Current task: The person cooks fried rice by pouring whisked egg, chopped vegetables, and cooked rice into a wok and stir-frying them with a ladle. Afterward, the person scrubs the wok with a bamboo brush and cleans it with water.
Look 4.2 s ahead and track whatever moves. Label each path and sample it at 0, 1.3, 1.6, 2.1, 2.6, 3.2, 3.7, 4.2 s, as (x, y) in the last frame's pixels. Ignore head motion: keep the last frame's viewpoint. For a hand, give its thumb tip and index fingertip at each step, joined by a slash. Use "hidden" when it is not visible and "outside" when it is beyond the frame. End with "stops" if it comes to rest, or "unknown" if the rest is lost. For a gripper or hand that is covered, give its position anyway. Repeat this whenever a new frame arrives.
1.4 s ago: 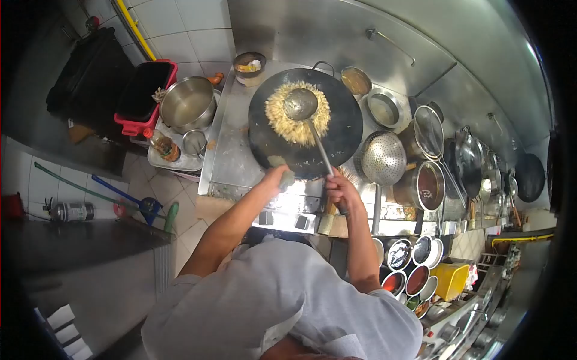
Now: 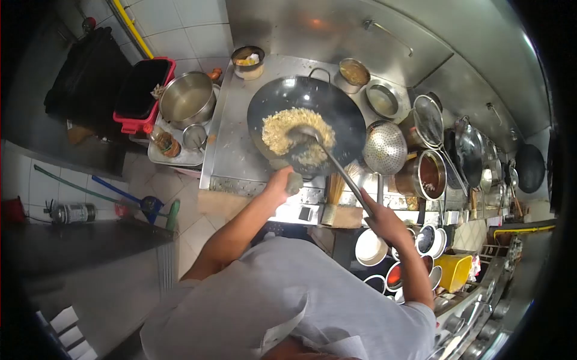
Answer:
black wok: (307, 126) (306, 114) (306, 112) (299, 132) (309, 128) (306, 115) (307, 113) (299, 129)
long steel ladle: (332, 160) (320, 121) (333, 122) (333, 180) (323, 168) (354, 121) (317, 128) (326, 177)
green-grey cloth: (289, 178) (287, 165) (288, 166) (289, 185) (286, 182) (286, 165) (288, 165) (291, 188)
left hand: (293, 170)/(294, 171) (290, 158)/(291, 160) (292, 157)/(294, 160) (292, 169)/(294, 173) (291, 178)/(293, 179) (290, 158)/(291, 160) (291, 158)/(293, 159) (293, 173)/(295, 173)
right hand: (368, 218)/(365, 187) (327, 173)/(334, 152) (337, 168)/(342, 148) (374, 239)/(368, 208) (361, 227)/(359, 197) (361, 181)/(366, 153) (331, 174)/(328, 159) (364, 231)/(359, 204)

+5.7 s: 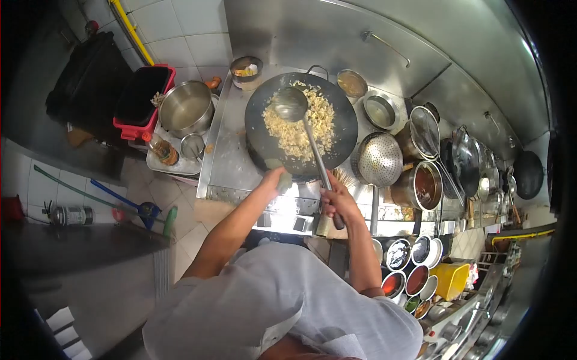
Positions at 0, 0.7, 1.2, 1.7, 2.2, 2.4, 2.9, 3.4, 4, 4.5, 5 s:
black wok: (302, 124) (295, 148) (312, 144) (302, 160) (302, 206) (293, 244) (305, 342) outside outside outside outside
long steel ladle: (310, 139) (323, 193) (327, 181) (359, 176) (290, 252) (277, 274) outside outside outside outside outside
green-grey cloth: (281, 177) (290, 203) (290, 198) (261, 211) (235, 242) (230, 260) (237, 326) outside (258, 353) (287, 351) outside
left hand: (286, 169)/(286, 170) (291, 190)/(293, 191) (295, 191)/(295, 191) (267, 204)/(269, 204) (240, 244)/(244, 238) (237, 260)/(240, 258) (243, 329)/(246, 328) outside (260, 356)/(262, 353) (292, 355)/(292, 353) outside
right hand: (326, 188)/(329, 169) (366, 242)/(360, 212) (366, 237)/(363, 208) (350, 248)/(367, 220) (270, 292)/(290, 271) (263, 312)/(273, 296) outside outside outside outside outside

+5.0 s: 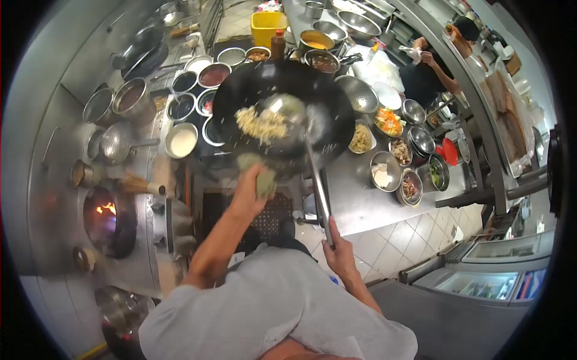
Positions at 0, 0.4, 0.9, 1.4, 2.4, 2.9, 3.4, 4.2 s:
black wok: (283, 117) (307, 122) (329, 100) (331, 91) (339, 86) (344, 81) (344, 72) (322, 77)
long steel ladle: (313, 162) (354, 147) (347, 163) (352, 162) (364, 161) (372, 162) (381, 158) (382, 162)
green-grey cloth: (260, 177) (281, 182) (287, 154) (295, 149) (304, 139) (318, 136) (319, 128) (290, 128)
left hand: (263, 163)/(265, 164) (286, 178)/(288, 175) (296, 158)/(294, 146) (303, 152)/(299, 142) (311, 140)/(307, 129) (325, 135)/(320, 126) (325, 127)/(318, 119) (297, 127)/(289, 119)
right hand: (326, 243)/(334, 217) (356, 212)/(370, 181) (368, 229)/(371, 207) (368, 220)/(370, 199) (390, 212)/(387, 195) (384, 217)/(386, 198) (387, 212)/(393, 195) (391, 222)/(397, 204)

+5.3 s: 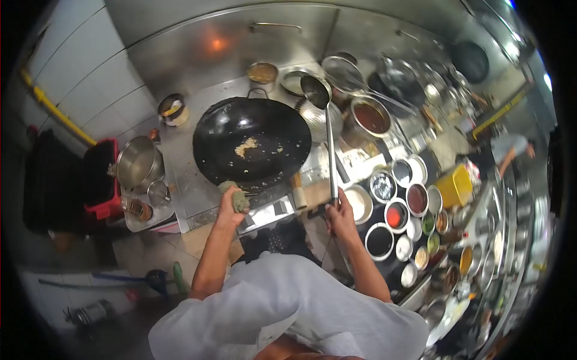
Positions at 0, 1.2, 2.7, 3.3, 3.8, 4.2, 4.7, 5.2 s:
black wok: (252, 142) (233, 127) stops
long steel ladle: (330, 144) (317, 88) (299, 112) (324, 73) (315, 90) (323, 91) (280, 111) (239, 147)
green-grey cloth: (236, 197) (245, 171) (246, 173) (219, 212) (224, 224) stops
bamboo wok brush: (297, 187) (297, 187) (297, 187) (297, 187) (297, 187) (297, 187) (297, 187) (292, 172)
left hand: (238, 187)/(238, 191) (244, 164)/(247, 167) (245, 165)/(247, 167) (225, 208)/(216, 209) (229, 224)/(218, 228) (212, 222)/(201, 224) (232, 181)/(232, 174) (246, 171)/(257, 174)
right hand: (328, 206)/(337, 187) (321, 101)/(319, 102) (313, 170)/(317, 151) (329, 111)/(332, 94) (314, 98)/(312, 98) (324, 88)/(329, 90) (313, 129)/(293, 126) (281, 184)/(289, 171)

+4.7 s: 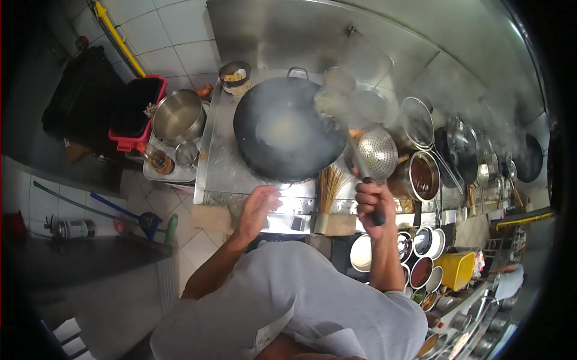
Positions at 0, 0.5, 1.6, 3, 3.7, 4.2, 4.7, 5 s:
long steel ladle: (352, 148) (291, 161) (269, 167) (269, 168) (260, 162) (254, 165) stops
bamboo wok brush: (328, 195) (327, 195) (291, 129) (295, 130) (319, 106) (312, 132) (303, 109) (307, 110)
left hand: (269, 196)/(272, 187) (287, 190)/(296, 197) (255, 191)/(273, 188) (259, 190)/(267, 189) (230, 213)/(230, 189) (206, 205)/(219, 183) (210, 203)/(220, 181) (216, 215)/(221, 193)
right hand: (376, 187)/(357, 171) (313, 206)/(325, 196) (308, 142)/(302, 130) (320, 137)/(319, 132) (335, 118)/(331, 118) (322, 130)/(323, 132) (320, 127)/(317, 127) (324, 123)/(322, 122)

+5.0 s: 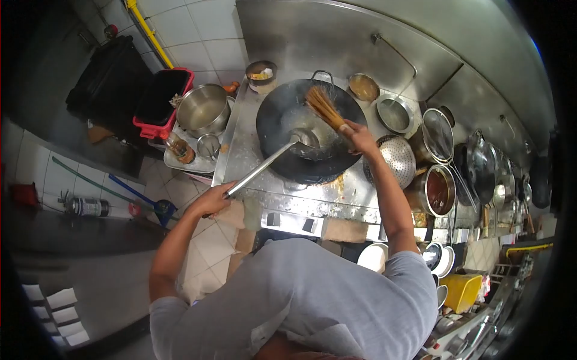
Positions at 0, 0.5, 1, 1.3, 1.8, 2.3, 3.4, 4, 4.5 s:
long steel ladle: (270, 159) (269, 155) (266, 146) (302, 149) (368, 193) (353, 207) stops
bamboo wok brush: (329, 113) (333, 108) (353, 129) (378, 129) (374, 163) (310, 143) (281, 139) (318, 157) (309, 151)
left hand: (229, 205)/(237, 185) (215, 194)/(215, 189) (232, 202)/(233, 195) (259, 199)/(260, 192) (338, 224)/(339, 213) (320, 181)/(313, 183) stops
right hand: (344, 127)/(342, 126) (354, 118)/(350, 114) (368, 139)/(365, 133) (384, 155)/(384, 146) (374, 198)/(384, 184) (322, 139)/(327, 134) (300, 152)/(301, 143) (331, 166)/(341, 162) (319, 158)/(328, 158)

